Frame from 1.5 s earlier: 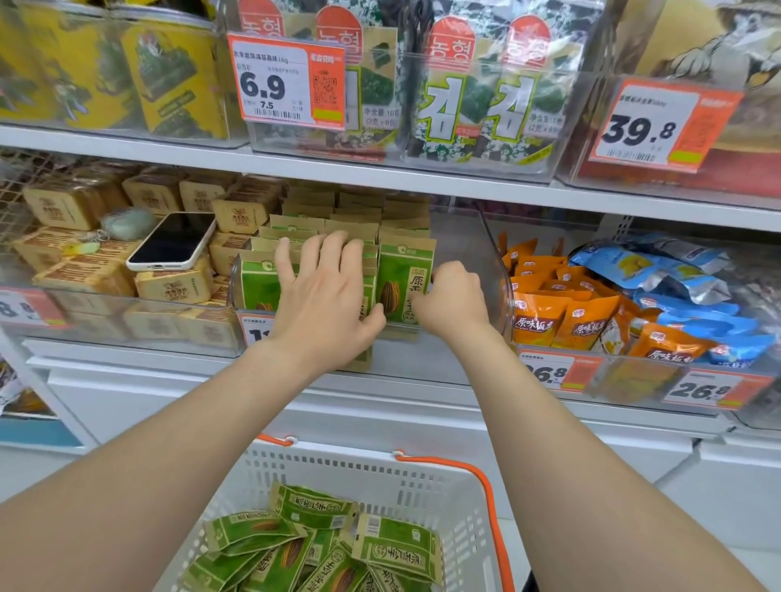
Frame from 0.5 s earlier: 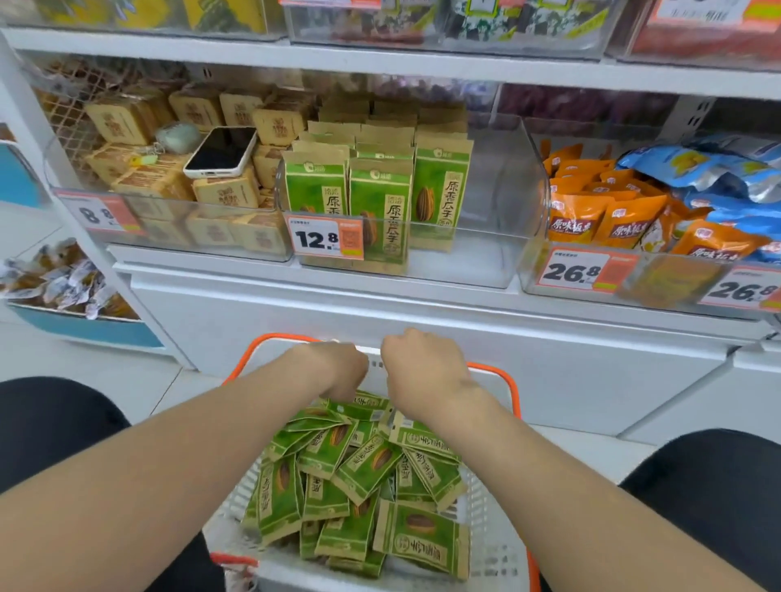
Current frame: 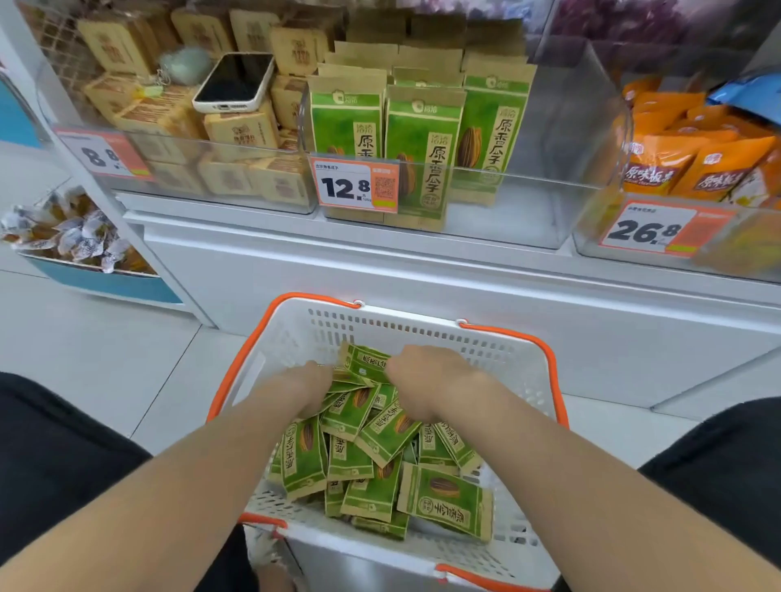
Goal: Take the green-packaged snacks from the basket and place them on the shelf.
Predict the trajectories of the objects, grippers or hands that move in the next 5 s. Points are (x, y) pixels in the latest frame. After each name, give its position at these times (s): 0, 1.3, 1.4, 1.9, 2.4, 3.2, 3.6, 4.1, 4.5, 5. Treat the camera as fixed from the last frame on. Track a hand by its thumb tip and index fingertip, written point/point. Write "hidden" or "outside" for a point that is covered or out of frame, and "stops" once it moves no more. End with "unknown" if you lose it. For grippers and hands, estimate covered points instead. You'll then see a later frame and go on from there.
green sunflower seed packet: hidden (464, 301) (470, 299) (504, 211) (508, 126) (492, 144) (488, 137) stops
left hand: (307, 397)/(321, 381) (445, 246)/(446, 266) (450, 250)/(454, 278) (453, 160)/(476, 174) (456, 113)/(470, 140) (413, 221)/(438, 160) (415, 230)/(438, 159) (383, 302)/(391, 302) (306, 408)/(323, 396) (301, 398)/(313, 394)
right hand: (418, 382)/(409, 387) (476, 262)/(467, 271) (486, 256)/(473, 262) (484, 226)/(496, 207) (539, 102)/(516, 120) (517, 151)/(527, 159) (518, 154)/(516, 149) (435, 254)/(431, 242) (415, 359)/(409, 356) (404, 362)/(399, 364)

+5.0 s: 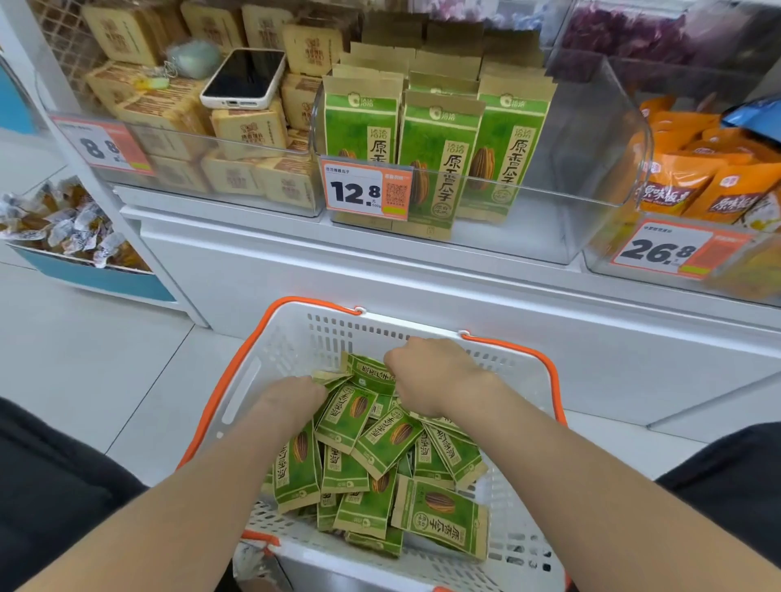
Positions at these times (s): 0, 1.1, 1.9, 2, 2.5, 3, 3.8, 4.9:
green sunflower seed packet: hidden (449, 273) (548, 100) (538, 111) (494, 171) stops
left hand: (297, 405)/(310, 400) (430, 207)/(443, 247) (446, 134)/(468, 78) (452, 151)/(466, 77) (450, 153)/(458, 107) (448, 165)/(478, 135) (319, 428)/(328, 432) (340, 415)/(346, 420)
right hand: (407, 373)/(401, 374) (487, 239)/(470, 267) (594, 107)/(608, 63) (576, 131)/(590, 92) (536, 163)/(552, 152) (535, 162)/(542, 180) (438, 443)/(426, 447) (430, 430)/(420, 435)

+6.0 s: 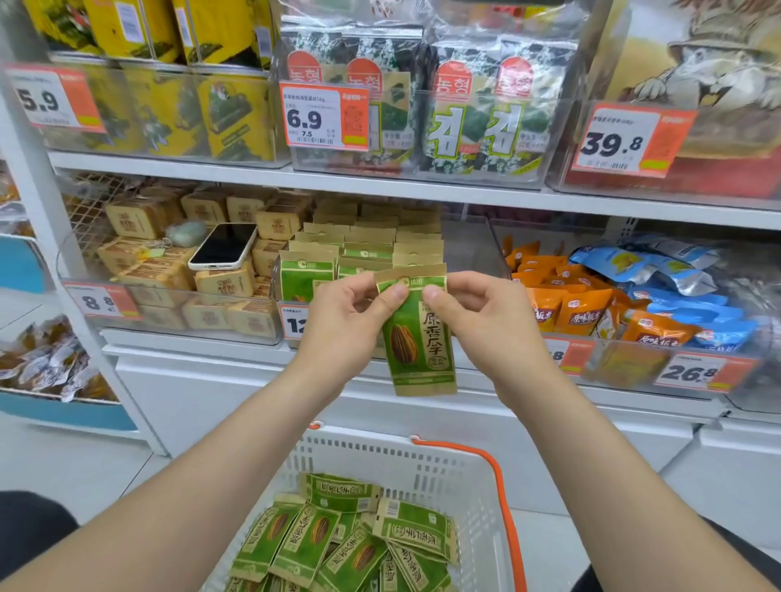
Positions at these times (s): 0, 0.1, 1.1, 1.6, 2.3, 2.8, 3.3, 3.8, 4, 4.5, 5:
green sunflower seed packet: (416, 331) (417, 318) (413, 308) stops
green sunflower seed packet: hidden hidden hidden hidden hidden hidden hidden (344, 560) (365, 508) (402, 411) (432, 328)
left hand: (398, 289)/(407, 286) (401, 275)/(406, 275) (363, 315)/(380, 278) (389, 364)/(386, 366) outside outside outside (323, 520)/(331, 525) (354, 463)/(359, 474) (370, 354)/(361, 350) (434, 281)/(426, 331)
right hand: (427, 291)/(429, 282) (420, 294)/(421, 277) (431, 294)/(444, 305) (415, 337)/(420, 337) (421, 545)/(424, 558) (420, 543)/(422, 555) (418, 545)/(421, 556) (425, 531)/(424, 542) (401, 508)/(403, 491) (400, 378)/(400, 381) (448, 317)/(433, 289)

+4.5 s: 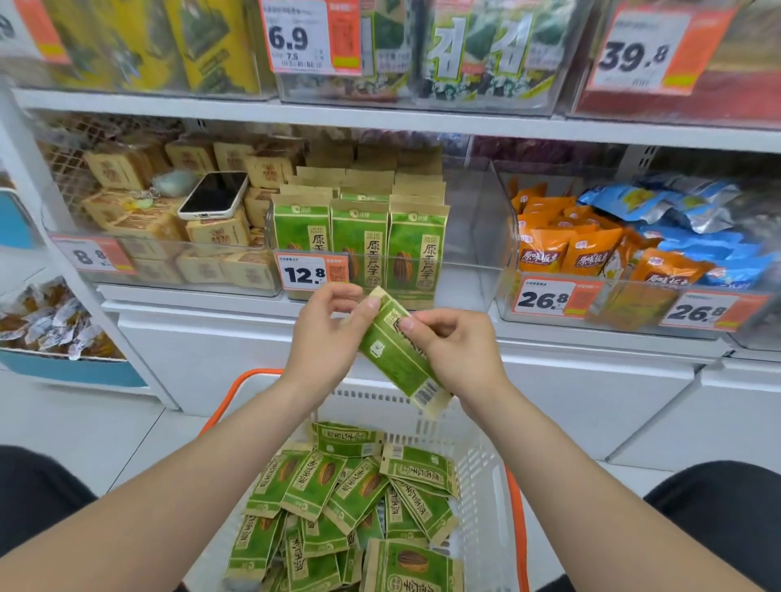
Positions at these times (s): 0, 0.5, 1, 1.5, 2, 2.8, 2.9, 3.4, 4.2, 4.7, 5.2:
green sunflower seed packet: (404, 352) (432, 269) (476, 217) (470, 246) (495, 206) (457, 194) (454, 193) (465, 179) stops
left hand: (370, 298)/(362, 295) (435, 215)/(428, 269) (449, 186)/(456, 221) (466, 216)/(473, 221) (460, 243)/(424, 183) (455, 244)/(412, 192) (453, 243)/(413, 193) (450, 245)/(416, 189) (418, 319)/(408, 314) (356, 501)/(370, 502) (372, 566)/(387, 570)
right hand: (401, 321)/(402, 324) (451, 255)/(434, 226) (472, 195)/(464, 179) (477, 239)/(487, 222) (509, 204)/(506, 168) (477, 181)/(472, 166) (480, 175)/(480, 157) (461, 237)/(452, 204) (467, 290)/(468, 283) (448, 453)/(442, 463) (444, 456)/(431, 457)

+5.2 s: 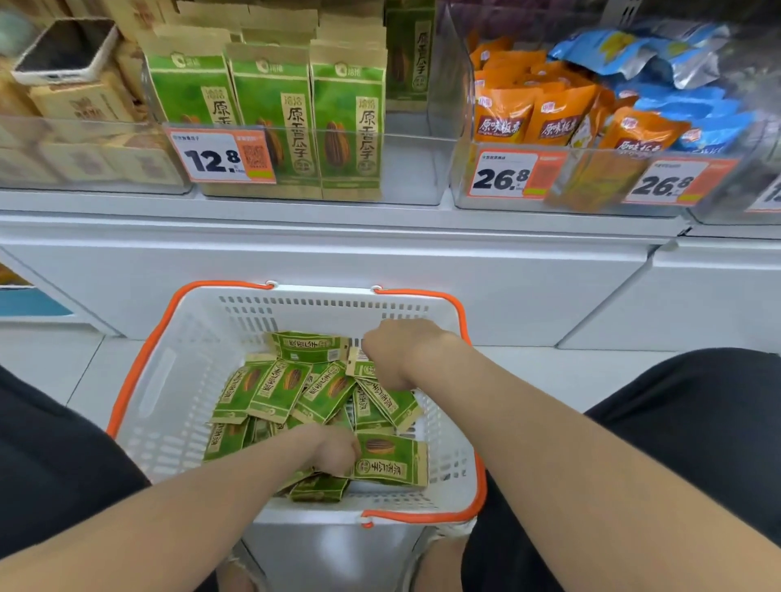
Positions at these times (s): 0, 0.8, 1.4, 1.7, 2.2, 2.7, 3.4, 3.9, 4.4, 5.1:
green sunflower seed packet: hidden (388, 315) (379, 212) (370, 141) (416, 70) (441, 9) (410, 80) (400, 39) (413, 21) (414, 55)
left hand: (334, 458)/(351, 459) (339, 287)/(341, 273) (381, 236)/(378, 228) (372, 161)/(378, 160) (415, 102)/(400, 85) (378, 106)/(360, 54) (377, 108)/(344, 66) (377, 108)/(348, 64) (371, 111)/(347, 45) (359, 205)/(350, 204)
right hand: (396, 355)/(382, 357) (387, 309)/(411, 291) (396, 184)/(398, 160) (397, 166)/(402, 149) (417, 75)/outside (448, 3)/outside (433, 79)/(433, 50) (436, 14)/outside (424, 114)/(406, 54) (406, 123)/(408, 119)

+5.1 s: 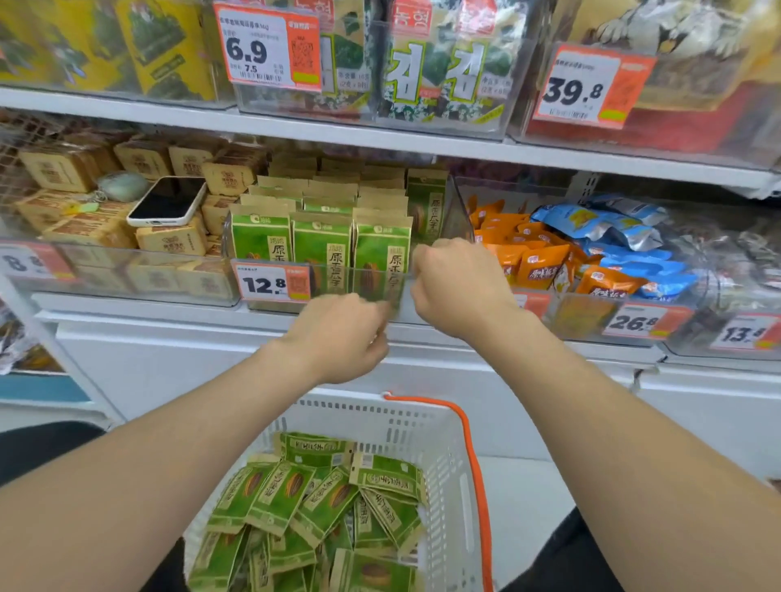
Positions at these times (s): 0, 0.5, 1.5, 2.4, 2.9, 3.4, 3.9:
green sunflower seed packet: hidden hidden (320, 501) (351, 497) (357, 442) (386, 385) (386, 336)
left hand: (380, 332)/(372, 330) (274, 505)/(279, 509) (288, 494)/(300, 484) (339, 510)/(343, 489) (348, 406)/(341, 423) (360, 356)/(374, 371) (355, 288)/(375, 321)
right hand: (422, 275)/(424, 270) (382, 501)/(375, 507) (363, 493)/(358, 498) (383, 490)/(377, 495) (391, 466)/(387, 439) (378, 376)/(385, 386) (405, 302)/(412, 267)

